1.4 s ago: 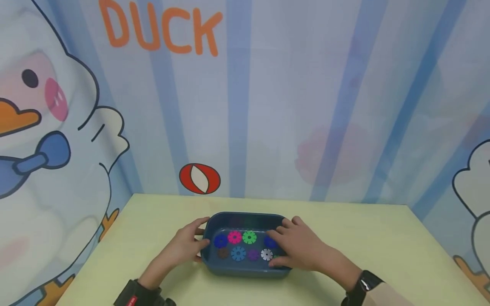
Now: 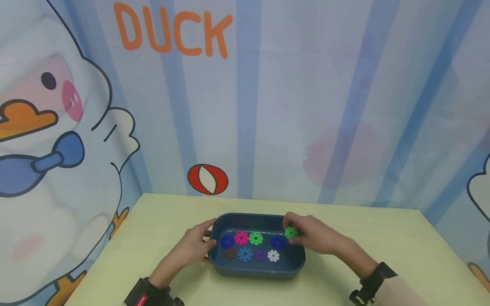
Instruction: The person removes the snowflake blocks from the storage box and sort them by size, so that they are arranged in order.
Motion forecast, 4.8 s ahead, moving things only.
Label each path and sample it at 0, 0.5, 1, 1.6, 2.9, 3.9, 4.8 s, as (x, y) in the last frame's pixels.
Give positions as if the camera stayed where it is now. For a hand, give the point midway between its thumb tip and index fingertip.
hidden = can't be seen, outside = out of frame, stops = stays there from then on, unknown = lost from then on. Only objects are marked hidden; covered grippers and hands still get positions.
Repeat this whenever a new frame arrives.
small green snowflake block: (290, 232) (312, 231) (316, 242) (312, 248) stops
small white snowflake block: (273, 256) (273, 256) (273, 256) (273, 256) (273, 256) (300, 228) (325, 245)
right hand: (282, 229) (304, 225) (306, 235) (304, 233) (267, 249) (292, 223) (318, 237)

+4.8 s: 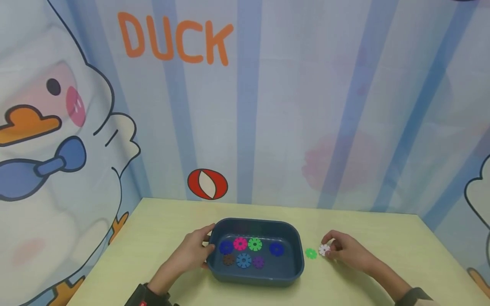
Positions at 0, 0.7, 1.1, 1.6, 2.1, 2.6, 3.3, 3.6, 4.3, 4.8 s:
small purple snowflake block: (259, 262) (259, 262) (259, 262) (259, 262) (259, 262) (258, 262) (269, 242) (286, 235) (321, 239) (334, 248)
right hand: (317, 242) (315, 245) (303, 229) (276, 228) (256, 244) (255, 253) (263, 238) (279, 231) (312, 231) (325, 241)

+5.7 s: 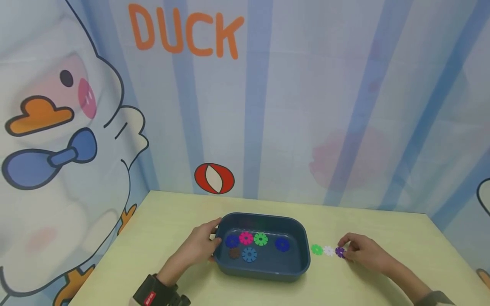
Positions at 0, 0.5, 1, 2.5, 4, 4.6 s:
small brown snowflake block: (234, 253) (234, 253) (234, 253) hidden (257, 239) (295, 228)
right hand: (334, 243) (319, 227) (289, 221) (232, 245) (254, 233) (289, 223)

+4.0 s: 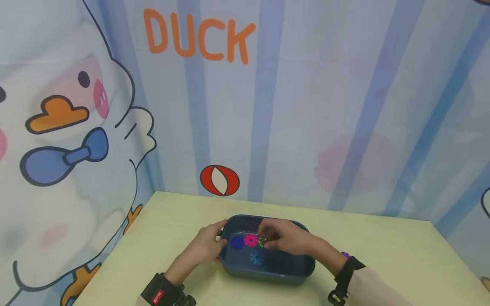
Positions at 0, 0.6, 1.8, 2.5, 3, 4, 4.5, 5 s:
small brown snowflake block: (263, 241) (300, 231) (347, 247) (357, 256) stops
right hand: (259, 235) (294, 226) (337, 240) (347, 247) (342, 237) (296, 225) (281, 233) (282, 238)

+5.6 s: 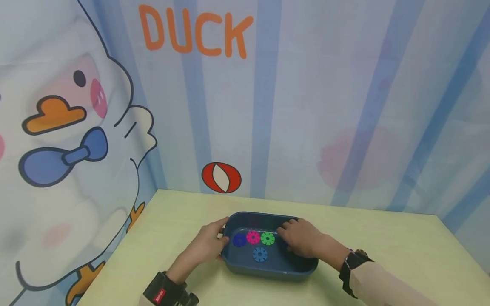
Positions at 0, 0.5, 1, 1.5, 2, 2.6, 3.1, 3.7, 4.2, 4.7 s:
large dark blue snowflake block: hidden hidden (289, 231) (304, 229) (334, 233) (365, 246) (379, 254) (375, 256) stops
right hand: (282, 236) (284, 236) (281, 228) (297, 222) (325, 226) (355, 238) (369, 245) (364, 242) (334, 225) (304, 221)

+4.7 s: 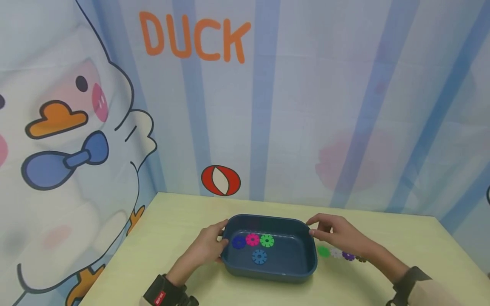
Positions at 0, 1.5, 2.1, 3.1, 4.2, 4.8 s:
large green snowflake block: (267, 241) (267, 241) (269, 243) (305, 225) (347, 238) (372, 244)
right hand: (303, 223) (263, 233) (265, 237) (297, 220) (338, 230) (359, 235)

